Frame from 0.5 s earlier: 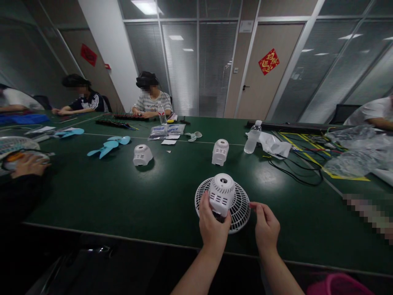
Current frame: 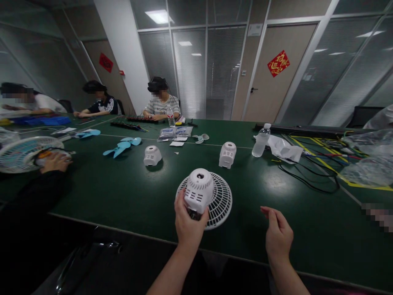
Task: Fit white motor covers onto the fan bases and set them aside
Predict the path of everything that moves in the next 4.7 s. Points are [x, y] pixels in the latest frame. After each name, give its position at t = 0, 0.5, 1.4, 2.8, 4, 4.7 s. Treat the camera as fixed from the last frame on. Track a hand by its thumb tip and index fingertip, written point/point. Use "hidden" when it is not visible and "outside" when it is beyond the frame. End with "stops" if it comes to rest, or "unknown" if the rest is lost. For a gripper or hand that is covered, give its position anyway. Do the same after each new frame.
fan base with round white grille and motor: [204, 200] [174, 196] [127, 189] [127, 189] [129, 190] [145, 190]
white vented motor cover: [198, 190] [165, 187] [114, 182] [152, 150] stops

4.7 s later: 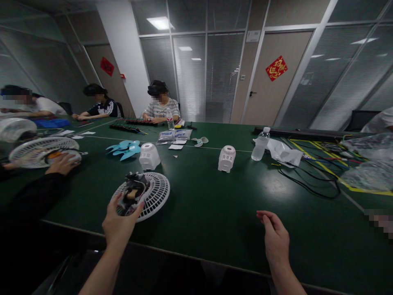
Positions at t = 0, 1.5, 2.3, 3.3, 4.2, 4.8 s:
fan base with round white grille and motor: [141, 196] [225, 212] [225, 213] [225, 213] [224, 210] [223, 214]
white vented motor cover: [227, 156] [227, 156] [227, 153] [223, 147] [231, 205] [230, 202]
left hand: [141, 201]/[121, 194] [211, 217]/[211, 203] [230, 164]/[221, 155] [226, 156]/[217, 148] [234, 230]/[218, 207] [230, 226]/[222, 182]
right hand: [264, 214]/[259, 212] [243, 212]/[249, 201] [247, 210]/[251, 202] [247, 210]/[250, 201] [235, 221]/[245, 197] [230, 219]/[243, 195]

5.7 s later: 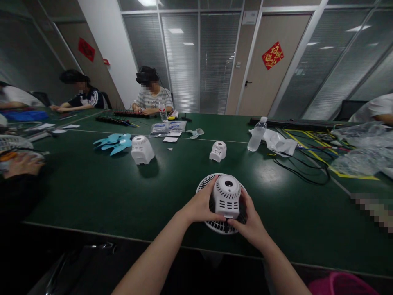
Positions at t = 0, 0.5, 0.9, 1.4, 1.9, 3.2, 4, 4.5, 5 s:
left hand: [224, 223]/[218, 175] [223, 223]/[218, 176] [224, 222]/[218, 176] [221, 222]/[216, 178] [223, 222]/[218, 177] [224, 222]/[218, 179] [223, 219]/[217, 181] [215, 210]/[207, 188] [228, 224]/[212, 199]
right hand: [228, 216]/[239, 187] [230, 215]/[238, 188] [229, 216]/[236, 184] [228, 215]/[234, 183] [231, 216]/[235, 183] [233, 214]/[237, 185] [231, 213]/[236, 186] [257, 206]/[257, 190] [249, 201]/[247, 197]

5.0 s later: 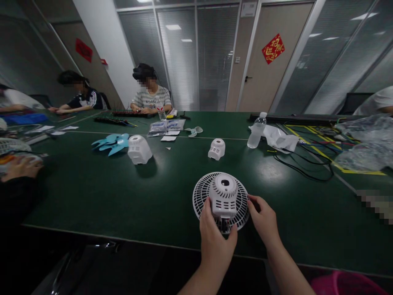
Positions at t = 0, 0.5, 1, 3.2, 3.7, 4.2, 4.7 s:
fan base with round white grille and motor: [221, 202] [219, 202] [219, 201] [114, 188] stops
white vented motor cover: [223, 195] [221, 194] [218, 194] [96, 181] [93, 177] [93, 179] [97, 176]
left hand: [226, 224]/[209, 199] [226, 215]/[206, 196] [222, 214]/[202, 194] [108, 191]/[78, 185] [98, 183]/[76, 180] [96, 186]/[74, 184] [101, 182]/[79, 179]
right hand: [248, 200]/[246, 196] [246, 201]/[245, 202] [248, 201]/[248, 208] [254, 199]/[251, 202] stops

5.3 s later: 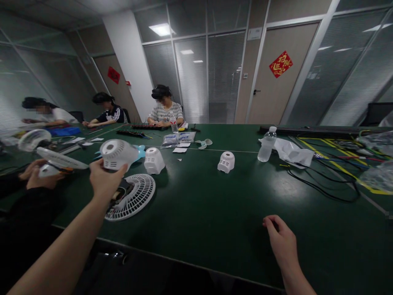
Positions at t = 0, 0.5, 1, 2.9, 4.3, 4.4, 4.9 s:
fan base with round white grille and motor: [130, 197] [130, 197] [130, 197] [131, 196] [220, 218] [225, 218] [228, 219]
white vented motor cover: [119, 155] [145, 145] [151, 148] [151, 154] stops
left hand: [126, 164]/[105, 160] [153, 149]/[138, 147] [158, 151]/[142, 147] [128, 200]/[111, 195] [218, 229]/[205, 206] [226, 232]/[210, 206] [225, 239]/[218, 214]
right hand: [265, 217]/[264, 221] [267, 217]/[264, 221] [267, 217]/[264, 221] [265, 218]/[263, 221] [257, 219]/[254, 216] [254, 219]/[252, 212] [252, 214]/[252, 203]

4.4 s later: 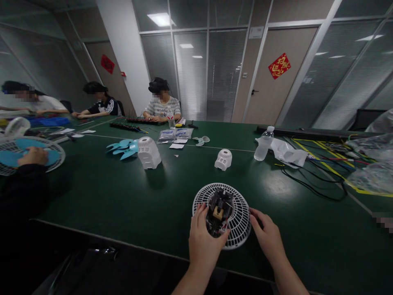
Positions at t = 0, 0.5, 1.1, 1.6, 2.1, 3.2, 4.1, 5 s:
white vented motor cover: [223, 159] [223, 159] [226, 158] [219, 150] [216, 199] [229, 205] stops
left hand: [223, 228]/[208, 203] [221, 234]/[215, 211] [228, 167]/[219, 154] [218, 161]/[211, 150] [218, 221]/[203, 199] [224, 233]/[224, 181] [223, 228]/[216, 184] [220, 235]/[221, 184]
right hand: [251, 215]/[248, 209] [248, 210]/[248, 200] [250, 210]/[250, 201] [250, 210]/[249, 201] [251, 211]/[250, 202] [229, 227]/[242, 190] [228, 223]/[237, 190] [231, 226]/[237, 193]

